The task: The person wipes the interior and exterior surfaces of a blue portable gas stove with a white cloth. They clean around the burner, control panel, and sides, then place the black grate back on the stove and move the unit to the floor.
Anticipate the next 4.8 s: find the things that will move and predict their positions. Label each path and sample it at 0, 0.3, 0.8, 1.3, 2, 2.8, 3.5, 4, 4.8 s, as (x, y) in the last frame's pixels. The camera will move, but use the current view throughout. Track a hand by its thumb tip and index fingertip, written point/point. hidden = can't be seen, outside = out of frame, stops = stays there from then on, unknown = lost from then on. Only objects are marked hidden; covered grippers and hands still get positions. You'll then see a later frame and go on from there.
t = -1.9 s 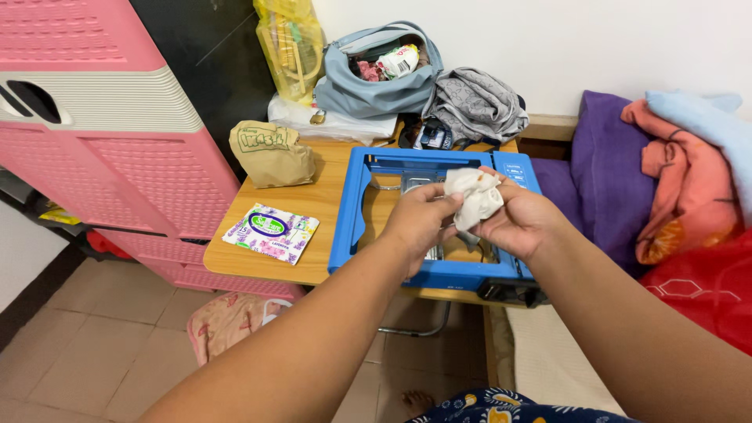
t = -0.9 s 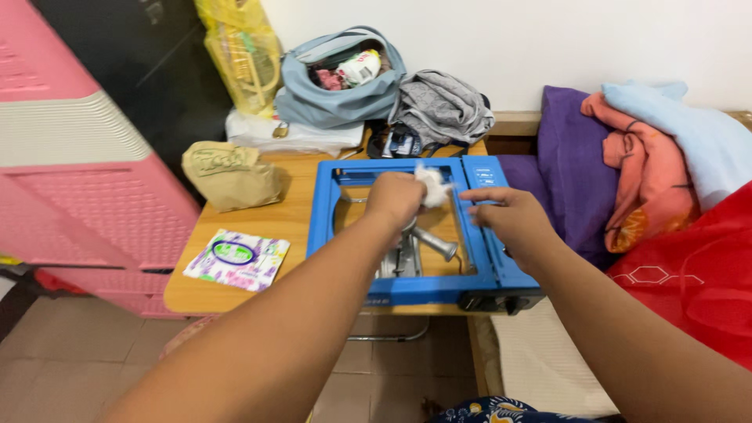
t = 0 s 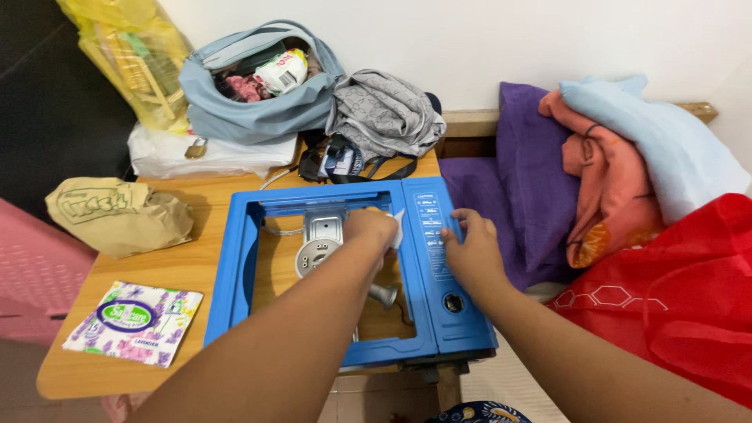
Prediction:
white cleaning cloth: (396, 228) (389, 203) (404, 263) (408, 310) (407, 309) (416, 262) (405, 219) (416, 205) (408, 182)
left hand: (389, 222)/(386, 227) (387, 205)/(378, 209) (405, 271)/(398, 267) (409, 305)/(388, 304) (406, 298)/(393, 301) (422, 261)/(415, 271) (413, 247)/(408, 214) (423, 235)/(422, 207) (416, 204)/(415, 180)

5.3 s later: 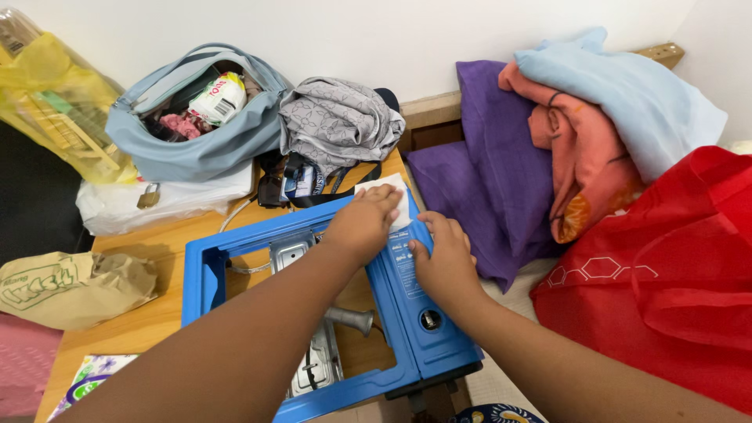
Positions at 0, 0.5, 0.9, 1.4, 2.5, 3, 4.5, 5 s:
white cleaning cloth: (388, 196) (382, 203) (342, 219) (425, 210) (386, 198) (351, 200) (341, 188) (314, 239)
left hand: (396, 211)/(399, 193) (383, 212)/(390, 196) (335, 220)/(347, 205) (405, 240)/(401, 216) (410, 256)/(414, 252) (408, 254)/(411, 253) (307, 201)/(334, 202) (287, 234)/(286, 216)
right hand: (413, 245)/(419, 218) (412, 245)/(419, 216) (411, 244)/(420, 217) (424, 209)/(419, 197) (403, 195)/(382, 195) (363, 196)/(345, 195) (374, 184)/(357, 171) (332, 229)/(319, 225)

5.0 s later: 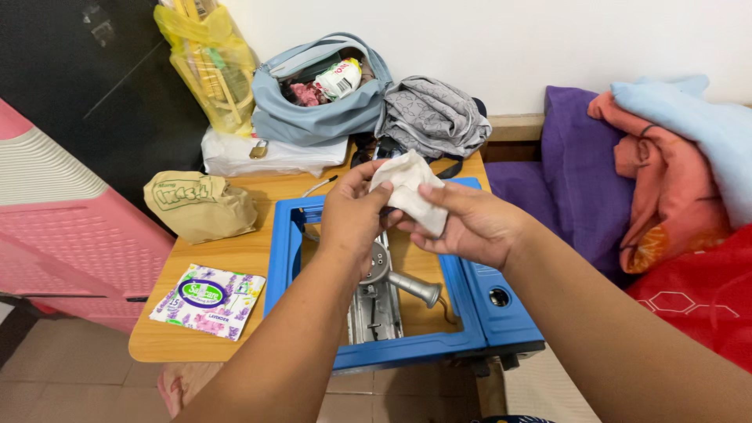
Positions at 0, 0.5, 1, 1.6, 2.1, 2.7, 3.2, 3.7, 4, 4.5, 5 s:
white cleaning cloth: (410, 190) (397, 197) (408, 170) (416, 168) (410, 170) (391, 155) (420, 192) (419, 182) (421, 200) (493, 190) (485, 242)
left hand: (390, 180)/(389, 167) (382, 177)/(385, 175) (368, 154)/(359, 144) (364, 168)/(362, 155) (336, 154)/(328, 130) (326, 161)/(326, 129) (400, 176)/(420, 152) (380, 155)/(352, 148) (389, 188)/(375, 189) (462, 227)/(448, 201) (492, 294)/(449, 224)
right hand: (431, 182)/(414, 181) (417, 188)/(410, 187) (435, 159)/(416, 149) (467, 135)/(450, 133) (473, 123)/(463, 135) (466, 106)/(455, 123) (438, 131)/(414, 150) (436, 152)/(422, 141) (464, 156)/(456, 152) (502, 179)/(495, 168) (517, 258)/(482, 247)

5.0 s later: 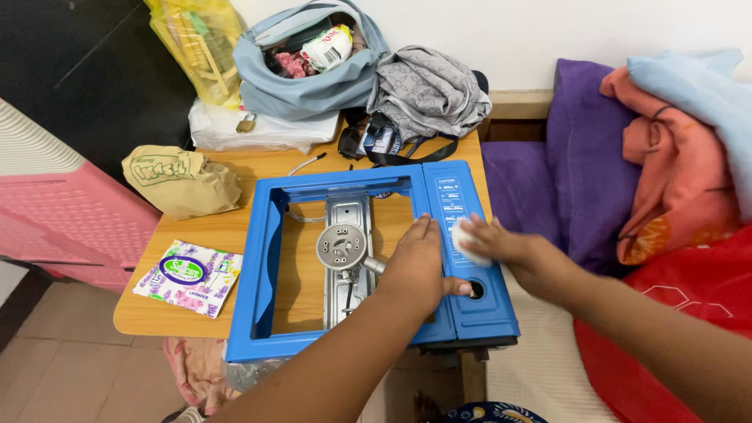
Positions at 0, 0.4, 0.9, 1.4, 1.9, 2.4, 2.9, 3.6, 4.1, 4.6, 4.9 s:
white cleaning cloth: (466, 240) (456, 168) (349, 184) (348, 186) (386, 180) (446, 213) (419, 181) (433, 360) (387, 398) (280, 318) (217, 352)
left hand: (469, 294)/(431, 219) (464, 295)/(429, 222) (472, 301)/(446, 229) (474, 304)/(446, 233) (474, 299)/(440, 230) (476, 302)/(444, 236) (413, 369)/(418, 294) (395, 378)/(383, 324) (219, 405)/(234, 374) outside (173, 418)/(178, 391)
right hand: (499, 257)/(463, 245) (472, 168)/(455, 158) (379, 185)/(344, 177) (355, 185)/(341, 177) (399, 182)/(386, 177) (477, 220)/(442, 217) (444, 182)/(411, 176) (464, 372)/(433, 366) (392, 382)/(384, 363) (282, 304)/(277, 290) (239, 347)/(219, 350)

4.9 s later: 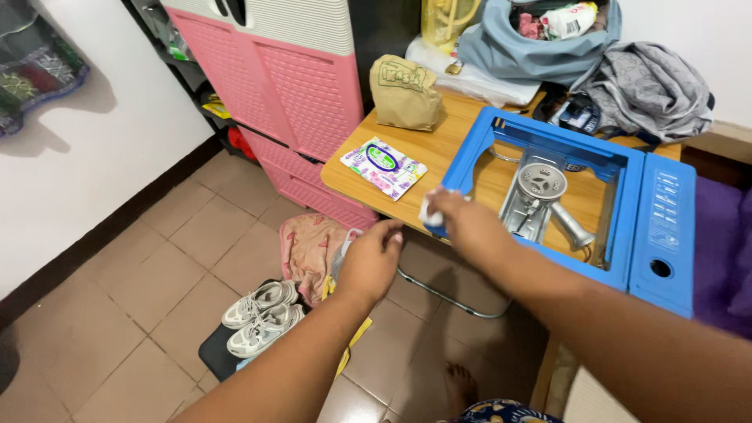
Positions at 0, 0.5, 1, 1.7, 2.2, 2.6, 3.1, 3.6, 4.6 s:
white cleaning cloth: (431, 211) (543, 305) (635, 324) outside (584, 148) (517, 179) (533, 178) (633, 210) (641, 245)
blue portable gas stove: (566, 211) (558, 205) (578, 213) (611, 177) (569, 163) (565, 158) (562, 154) (567, 175) (584, 203)
left hand: (397, 237)/(397, 225) (503, 258)/(503, 228) (560, 265)/(518, 241) (623, 122)/(579, 158) (572, 68)/(549, 157) (563, 53)/(566, 150) (573, 64)/(570, 140) (591, 144)/(590, 163) (611, 219)/(599, 227)
right hand: (449, 214)/(434, 210) (560, 307)/(545, 292) (661, 328)/(658, 311) outside (613, 185)/(592, 135) (553, 220)/(514, 183) (568, 218)/(526, 182) (657, 205)/(666, 183) (659, 230)/(652, 206)

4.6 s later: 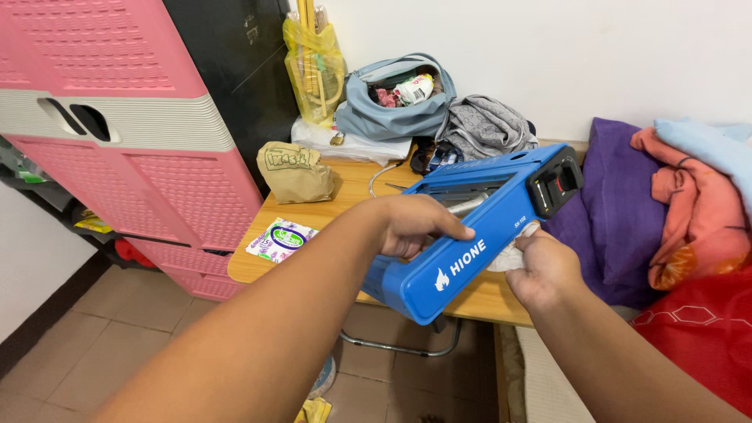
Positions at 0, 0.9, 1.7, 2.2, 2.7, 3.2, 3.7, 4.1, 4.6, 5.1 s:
white cleaning cloth: (513, 250) (437, 148) (344, 191) (397, 139) (466, 100) (493, 101) (479, 101) (433, 125) (419, 122) (472, 112)
blue portable gas stove: (470, 226) (422, 186) (412, 173) (413, 170) (412, 174) (404, 177) (399, 174) stops
left hand: (474, 240)/(473, 247) (415, 140)/(432, 175) (348, 92)/(403, 157) (351, 87)/(409, 155) (411, 172)/(395, 161) (380, 180)/(372, 160) (437, 164)/(402, 130) stops
right hand: (520, 235)/(509, 217) (456, 157)/(437, 135) (389, 207)/(345, 192) (426, 154)/(393, 133) (497, 107)/(472, 96) (517, 111)/(490, 96) (485, 121)/(462, 113) (432, 149)/(413, 117) (430, 137)/(406, 113) (488, 122)/(464, 102)

